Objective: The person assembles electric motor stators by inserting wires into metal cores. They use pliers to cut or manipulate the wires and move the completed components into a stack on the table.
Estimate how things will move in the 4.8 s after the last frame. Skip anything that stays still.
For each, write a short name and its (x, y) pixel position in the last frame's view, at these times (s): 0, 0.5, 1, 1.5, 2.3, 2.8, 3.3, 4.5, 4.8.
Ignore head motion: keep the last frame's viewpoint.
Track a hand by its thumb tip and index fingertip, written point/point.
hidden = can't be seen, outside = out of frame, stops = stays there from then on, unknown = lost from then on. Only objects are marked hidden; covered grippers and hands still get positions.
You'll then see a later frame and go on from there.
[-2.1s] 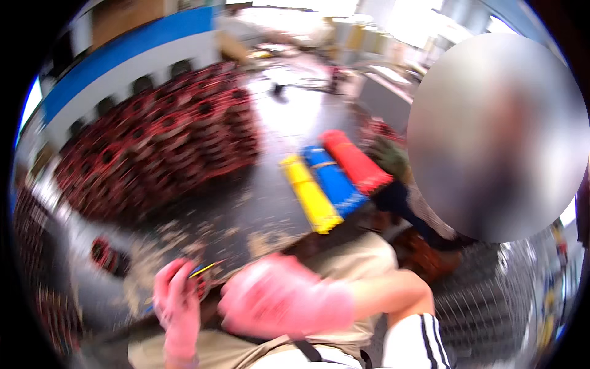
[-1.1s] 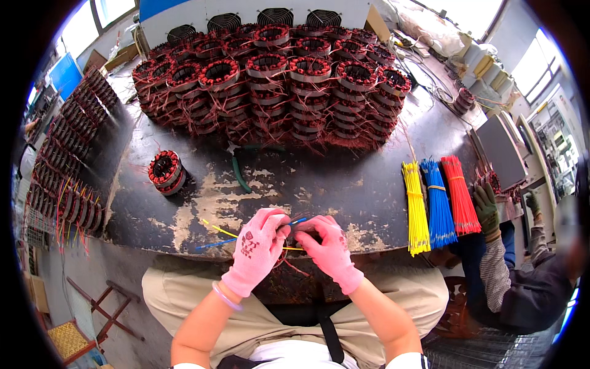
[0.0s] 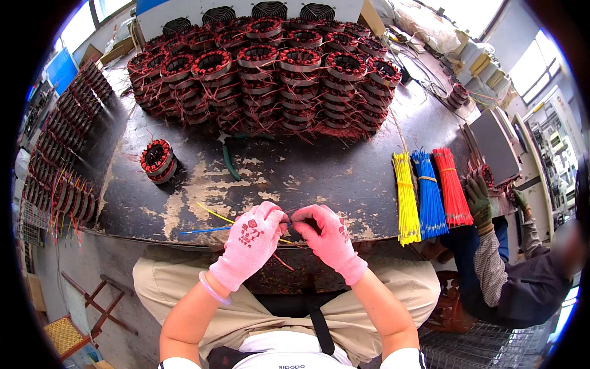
left hand: (282, 227)/(282, 220) (284, 233)/(284, 225) (285, 231)/(286, 225) (285, 232)/(287, 225) (285, 232)/(286, 226) (287, 235)/(289, 227) stops
right hand: (297, 226)/(296, 218) (299, 220)/(299, 211) (305, 233)/(294, 215) (301, 230)/(302, 220) (298, 231)/(299, 219) (299, 230)/(302, 231) (297, 236)/(298, 232) (299, 236)/(303, 228) (306, 237)/(308, 231)

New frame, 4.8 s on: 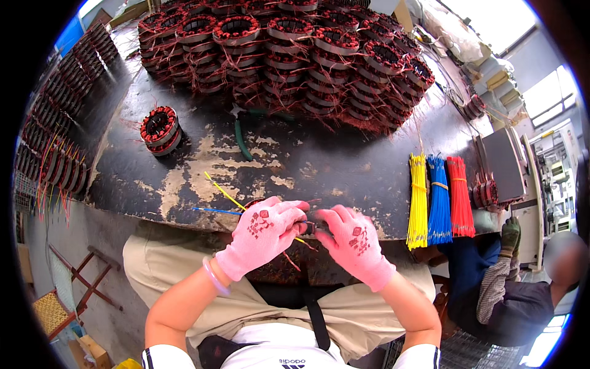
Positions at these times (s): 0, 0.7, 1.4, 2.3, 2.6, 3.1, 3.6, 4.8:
blue lead wire: (230, 212) (230, 212) (284, 216) (230, 193) stops
red lead wire: hidden hidden hidden hidden (457, 208) (454, 207) (449, 242) (214, 224)
left hand: (299, 228)/(301, 219) (298, 228)/(300, 219) (273, 209)/(287, 193) (257, 207)/(268, 195) (258, 206)/(270, 195) (259, 207)/(271, 195) (312, 235)/(321, 211) (276, 205)/(277, 195)
right hand: (316, 231)/(319, 224) (316, 232)/(309, 219) (307, 223)/(299, 214) (454, 232)/(445, 239) (457, 224)/(463, 232) (456, 227)/(460, 229) (446, 255)/(452, 258) (291, 205)/(288, 200)

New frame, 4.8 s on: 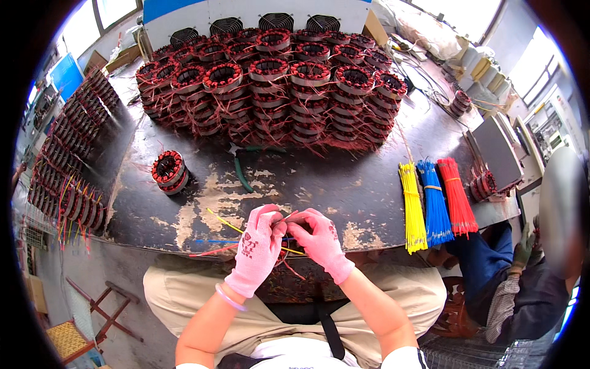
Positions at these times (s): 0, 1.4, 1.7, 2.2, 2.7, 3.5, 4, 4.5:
red lead wire: (224, 248) (243, 227) stops
left hand: (277, 226)/(277, 217) (301, 241)/(302, 233) (299, 243)/(300, 233) (300, 242)/(300, 235) (298, 241)/(300, 234) (301, 242)/(300, 237) (298, 242)/(302, 236) (303, 242)/(302, 237)
right hand: (291, 226)/(289, 221) (309, 227)/(307, 226) (311, 243)/(309, 226) (315, 241)/(312, 232) (311, 243)/(311, 234) (311, 236)/(317, 229) (309, 241)/(307, 240) (309, 235)/(310, 239)

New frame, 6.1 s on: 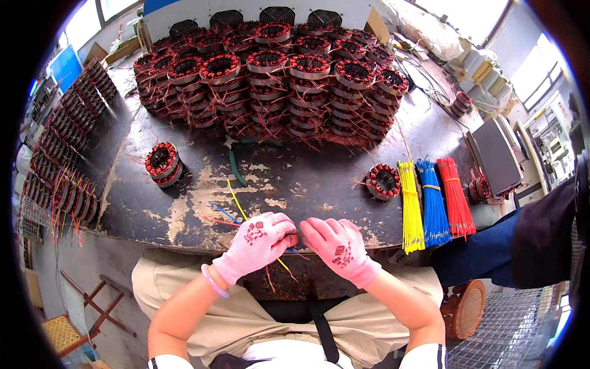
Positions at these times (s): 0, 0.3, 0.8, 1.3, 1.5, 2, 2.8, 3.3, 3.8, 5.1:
stator with red copper windings: hidden hidden hidden (267, 250) (262, 249) (257, 237) (229, 236) (231, 231) (220, 235) (223, 224)
red lead wire: (229, 223) (230, 223) (228, 221) (220, 222) (228, 222) (247, 220) (247, 220) (247, 220) (247, 220) (244, 216)
green-handled cutting pliers: (237, 150) (237, 150) (237, 150) (237, 150) (237, 150) (237, 150) (239, 153) (241, 150) (296, 200) (284, 238)
left hand: (288, 239)/(291, 234) (291, 241)/(292, 235) (288, 240)/(291, 235) (288, 238)/(285, 231) (276, 234)/(280, 225) (243, 262)/(261, 211) (237, 262)/(231, 216) (239, 260)/(233, 212) (227, 262)/(227, 214) (222, 255)/(229, 206)
right hand: (306, 241)/(308, 228) (308, 241)/(305, 241) (304, 233)/(304, 233) (298, 240)/(291, 229) (300, 236)/(286, 227) (297, 225)/(282, 223) (241, 177)/(263, 140) (253, 171)/(261, 142) (300, 225)/(313, 182) (292, 250)/(284, 262)

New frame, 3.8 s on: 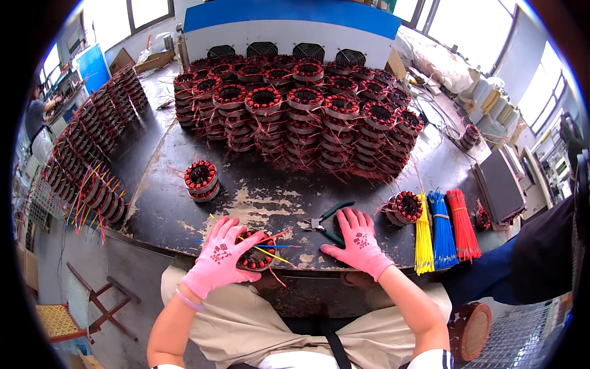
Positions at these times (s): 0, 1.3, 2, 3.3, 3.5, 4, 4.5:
stator with red copper windings: (254, 251) (257, 242) (261, 242) (261, 241) (261, 241) (257, 239) (256, 239)
blue lead wire: (265, 246) (272, 244) (275, 244) (271, 232) (272, 233) (260, 228) (261, 226)
red lead wire: (270, 237) (274, 236) (274, 236) (265, 227) (266, 227) (254, 221) (254, 221)
green-handled cutting pliers: (324, 224) (315, 258) (324, 248) (317, 255) (316, 254) (325, 249) (312, 254)
left hand: (257, 277)/(262, 233) (253, 270)/(264, 226) (260, 269)/(263, 225) (272, 264)/(256, 218) (273, 265)/(256, 218) (274, 258)/(245, 221) (271, 255)/(243, 220)
right hand: (325, 247)/(339, 210) (319, 268)/(309, 280) (325, 257)/(314, 269) (323, 263)/(312, 279) (320, 259)/(308, 277) (328, 255)/(314, 271) (315, 259)/(306, 279)

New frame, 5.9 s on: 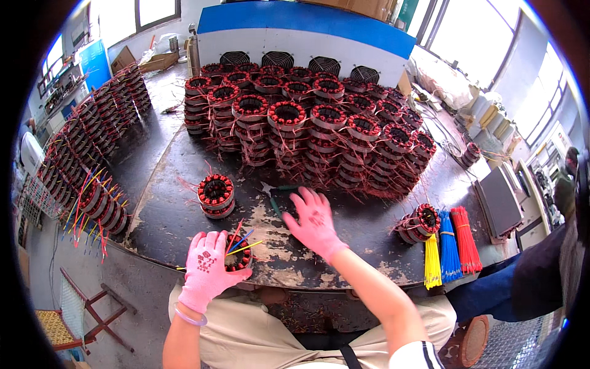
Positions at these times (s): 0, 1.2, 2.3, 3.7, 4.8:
stator with red copper windings: (233, 254) (130, 236) (81, 190) hidden hidden
blue lead wire: (240, 242) (129, 216) (83, 172) hidden hidden
stator with red copper windings: (426, 219) (426, 219) (426, 219) (396, 228) (336, 267)
left hand: (246, 273)/(220, 232) (152, 256)/(121, 216) (86, 182)/(75, 176) (315, 303)/(322, 282) (333, 287)/(338, 268)
right hand: (285, 219)/(292, 197) (325, 259)/(320, 244) (325, 264)/(320, 249) (385, 254)/(392, 243) (422, 294)/(413, 299)

